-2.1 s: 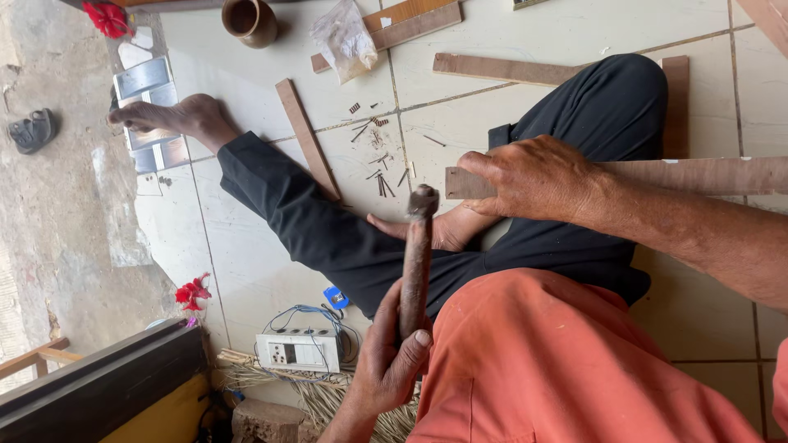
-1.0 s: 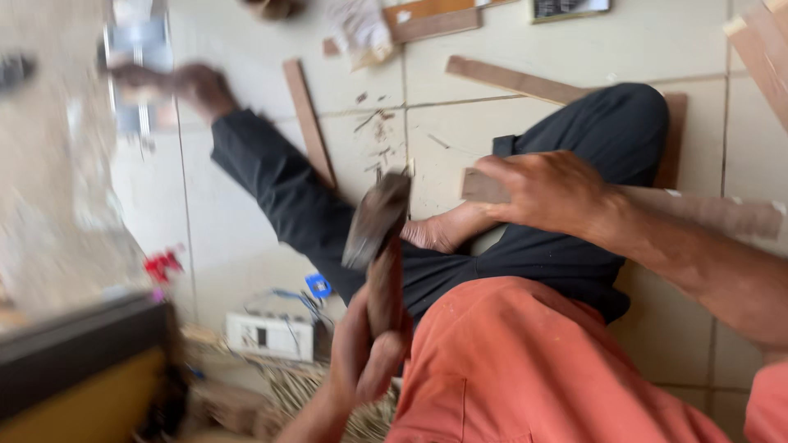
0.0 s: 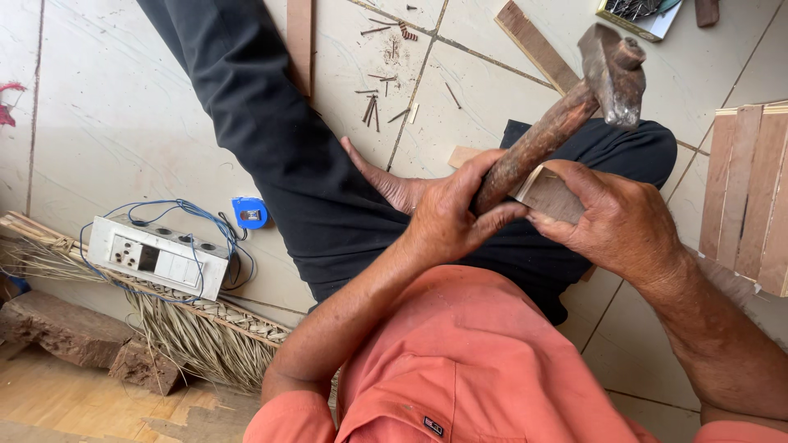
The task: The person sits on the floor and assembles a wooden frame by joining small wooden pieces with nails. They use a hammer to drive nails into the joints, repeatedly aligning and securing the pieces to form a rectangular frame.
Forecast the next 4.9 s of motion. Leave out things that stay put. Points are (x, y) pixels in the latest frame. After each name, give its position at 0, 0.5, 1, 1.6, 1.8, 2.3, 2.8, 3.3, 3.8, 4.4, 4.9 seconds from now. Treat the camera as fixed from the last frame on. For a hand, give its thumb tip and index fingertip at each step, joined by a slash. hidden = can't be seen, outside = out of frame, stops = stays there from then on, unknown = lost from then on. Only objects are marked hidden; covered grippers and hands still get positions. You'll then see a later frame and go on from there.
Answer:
hammer with wooden handle: (552, 129) (539, 136) (486, 259) (569, 147) (563, 147) (556, 137) (538, 168) (509, 254) (454, 230) (470, 307) (495, 256)
L-shaped frame of plywood strips: (640, 234) (655, 254) (693, 280) (658, 241) (650, 246) (660, 247) (693, 274) (687, 281) (686, 277) stops
left hand: (522, 215)/(507, 153) (506, 219)/(498, 161) (463, 333)/(458, 278) (518, 248)/(521, 180) (514, 246)/(518, 178) (514, 239)/(515, 175) (489, 265)/(511, 198) (504, 320)/(488, 261) (436, 307)/(429, 256) (538, 408)/(544, 313) (490, 349)/(491, 279)
right hand: (534, 222)/(552, 164) (529, 228)/(549, 177) (520, 230)/(549, 179) (552, 231)/(573, 174) (548, 238)/(566, 180) (546, 232)/(566, 180) (530, 222)/(554, 174) (529, 232)/(549, 173) (530, 230)/(547, 174) (539, 233)/(555, 177) (538, 232)/(554, 174)

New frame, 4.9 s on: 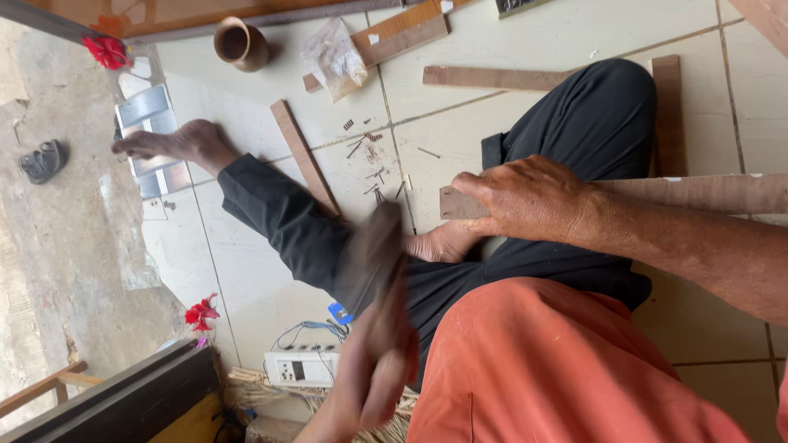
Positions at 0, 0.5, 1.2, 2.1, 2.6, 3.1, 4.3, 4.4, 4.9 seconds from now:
hammer with wooden handle: (382, 283) (395, 269) (430, 285) (389, 351) (402, 304) (377, 421) (397, 253) (404, 238) (423, 219)
L-shaped frame of plywood strips: (640, 192) (642, 193) (642, 193) (638, 212) (635, 209) (637, 212) (656, 204) (529, 161) (597, 135)
left hand: (391, 353)/(404, 298) (398, 323)/(410, 286) (428, 339)/(433, 295) (414, 368)/(422, 331) (398, 358)/(411, 334) (413, 367)/(423, 344) (412, 292)/(408, 279) (419, 275)/(411, 259) (444, 252)/(426, 232)
right hand: (471, 234)/(458, 184) (470, 233)/(460, 183) (469, 245)/(462, 190) (465, 249)/(462, 198) (463, 246)/(464, 195) (469, 247)/(463, 198) (493, 223)/(488, 182) (506, 197)/(505, 147) (530, 92)/(526, 60)

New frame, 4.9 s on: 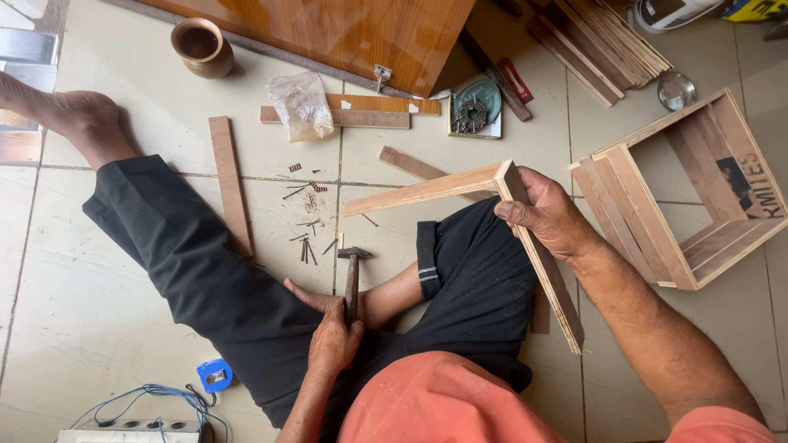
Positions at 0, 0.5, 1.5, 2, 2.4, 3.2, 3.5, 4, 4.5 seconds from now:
hammer with wooden handle: (352, 285) (367, 315) stops
L-shaped frame of plywood strips: (536, 252) (525, 250) (546, 259) (526, 220) (495, 189) (493, 177) (514, 166) (511, 171) (505, 182)
plywood strip: (542, 308) (542, 308) (542, 308) (542, 308) (542, 308) (547, 273) (641, 255) (393, 263) (380, 249)
left hand: (357, 324)/(342, 299) (387, 274)/(381, 252) (415, 300)/(406, 271) (413, 310)/(426, 291) (387, 263)/(387, 240) (399, 244)/(389, 218) (405, 229)/(395, 203) (401, 214)/(398, 187) (397, 227)/(395, 201)
right hand: (501, 207)/(491, 182) (505, 241)/(492, 203) (588, 171)/(569, 194) (602, 155)/(586, 149) (574, 145)/(555, 138) (555, 259)/(559, 241) (630, 270)/(643, 244) (402, 275)/(403, 251) (390, 265)/(389, 234)

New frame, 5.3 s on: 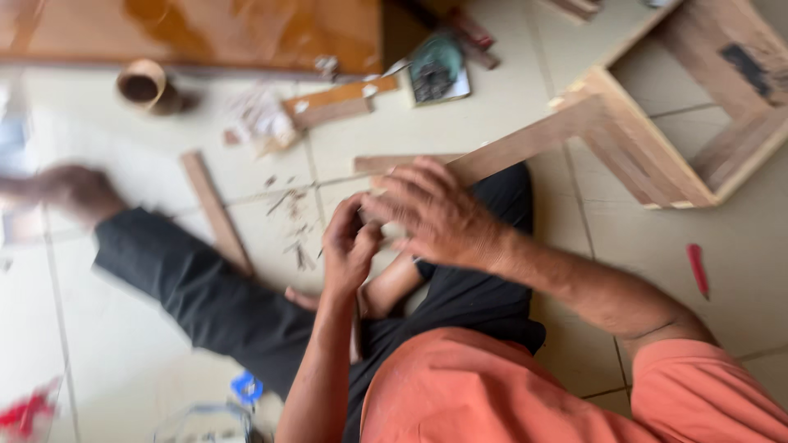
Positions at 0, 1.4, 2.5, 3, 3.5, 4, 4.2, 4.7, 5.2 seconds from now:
L-shaped frame of plywood strips: (511, 148) (412, 143) (380, 163) (361, 171) (350, 178) (352, 174) (352, 174) (361, 170) (366, 169)
plywood strip: (369, 221) (285, 235) (211, 285) (180, 294) (163, 303) (164, 305) (151, 312) (180, 286) (180, 288)
left hand: (372, 224)/(368, 196) (332, 188)/(357, 173) (331, 207)/(355, 195) (341, 227)/(333, 191) (342, 232)/(318, 189) (341, 231)/(321, 186) (318, 225)/(323, 181) (332, 221)/(336, 179) (331, 222)/(343, 185)
right hand: (400, 247)/(378, 204) (351, 217)/(316, 177) (348, 234)/(325, 201) (340, 229)/(315, 195) (332, 229)/(307, 195) (332, 228)/(313, 193) (329, 229)/(312, 193) (332, 226)/(305, 195) (337, 225)/(315, 195)

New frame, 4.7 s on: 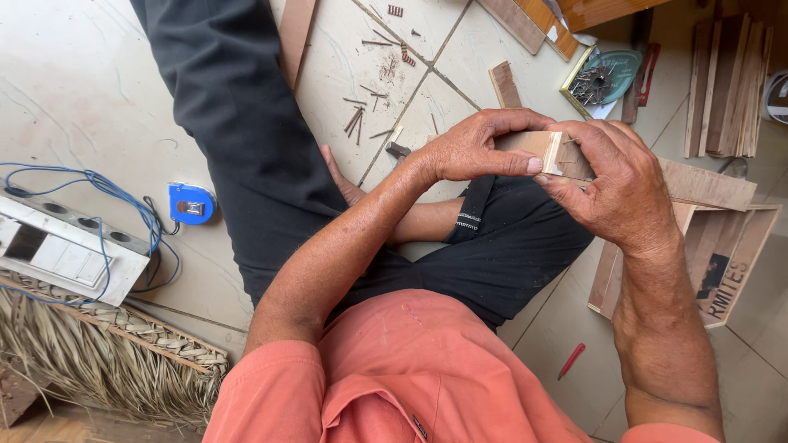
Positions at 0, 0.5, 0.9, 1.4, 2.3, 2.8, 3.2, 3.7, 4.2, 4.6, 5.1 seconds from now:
hammer with wooden handle: (398, 153) (398, 153) (398, 153) (398, 153) (386, 217) (387, 226) (458, 251) (445, 240) (460, 259) (474, 246) (400, 368)
L-shaped frame of plywood strips: (675, 180) (671, 181) (668, 182) (668, 181) (695, 202) (683, 212) (657, 208) (655, 205) (658, 201) (664, 202) (664, 203)
plywood strip: (511, 145) (513, 146) (514, 146) (516, 147) (510, 165) (526, 172) hidden hidden hidden hidden hidden
left hand: (537, 170)/(555, 129) (538, 170)/(553, 140) (539, 171)/(550, 148) (537, 173)/(548, 151) (432, 190)/(416, 161) (415, 235)/(407, 188) (489, 337)/(466, 280) (459, 318)/(439, 268) (488, 328)/(465, 277) (529, 322)/(500, 272) (542, 372)/(525, 310)
right hand: (537, 176)/(556, 127) (537, 177)/(558, 135) (535, 177)/(558, 137) (534, 177)/(557, 135) (529, 195)/(554, 152) (516, 206)/(546, 166) (512, 204)/(542, 165) (509, 204)/(541, 166) (506, 194)/(534, 159) (513, 189)/(543, 154) (514, 194)/(545, 156)

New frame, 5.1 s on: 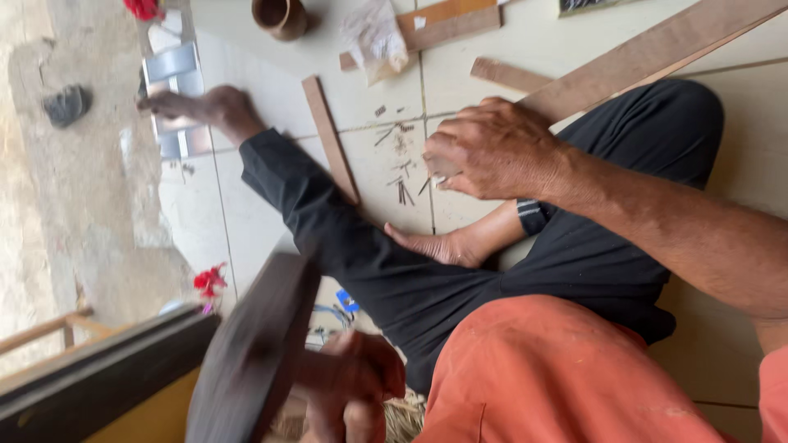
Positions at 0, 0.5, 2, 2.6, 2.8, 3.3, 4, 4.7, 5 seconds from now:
hammer with wooden handle: (277, 357) (422, 246) (398, 143) (413, 232) (426, 235) (421, 228) (388, 195) (404, 222) (410, 220)
L-shaped frame of plywood strips: (616, 70) (625, 67) (568, 85) (572, 85) (566, 86) (568, 87) (646, 52) (643, 56) (660, 48)
left hand: (388, 334)/(401, 291) (416, 312)/(418, 276) (468, 202)/(425, 157) (438, 257)/(453, 224) (448, 259)/(466, 231) (443, 262)/(451, 228) (389, 282)/(384, 221) (394, 281)/(402, 250) (394, 273)/(398, 246)
right hand: (442, 188)/(434, 148) (447, 188)/(446, 155) (469, 161)/(470, 124) (474, 162)/(458, 127) (473, 163)/(457, 127) (467, 165)/(448, 128) (461, 179)/(453, 138) (460, 181)/(453, 135) (468, 184)/(462, 141)

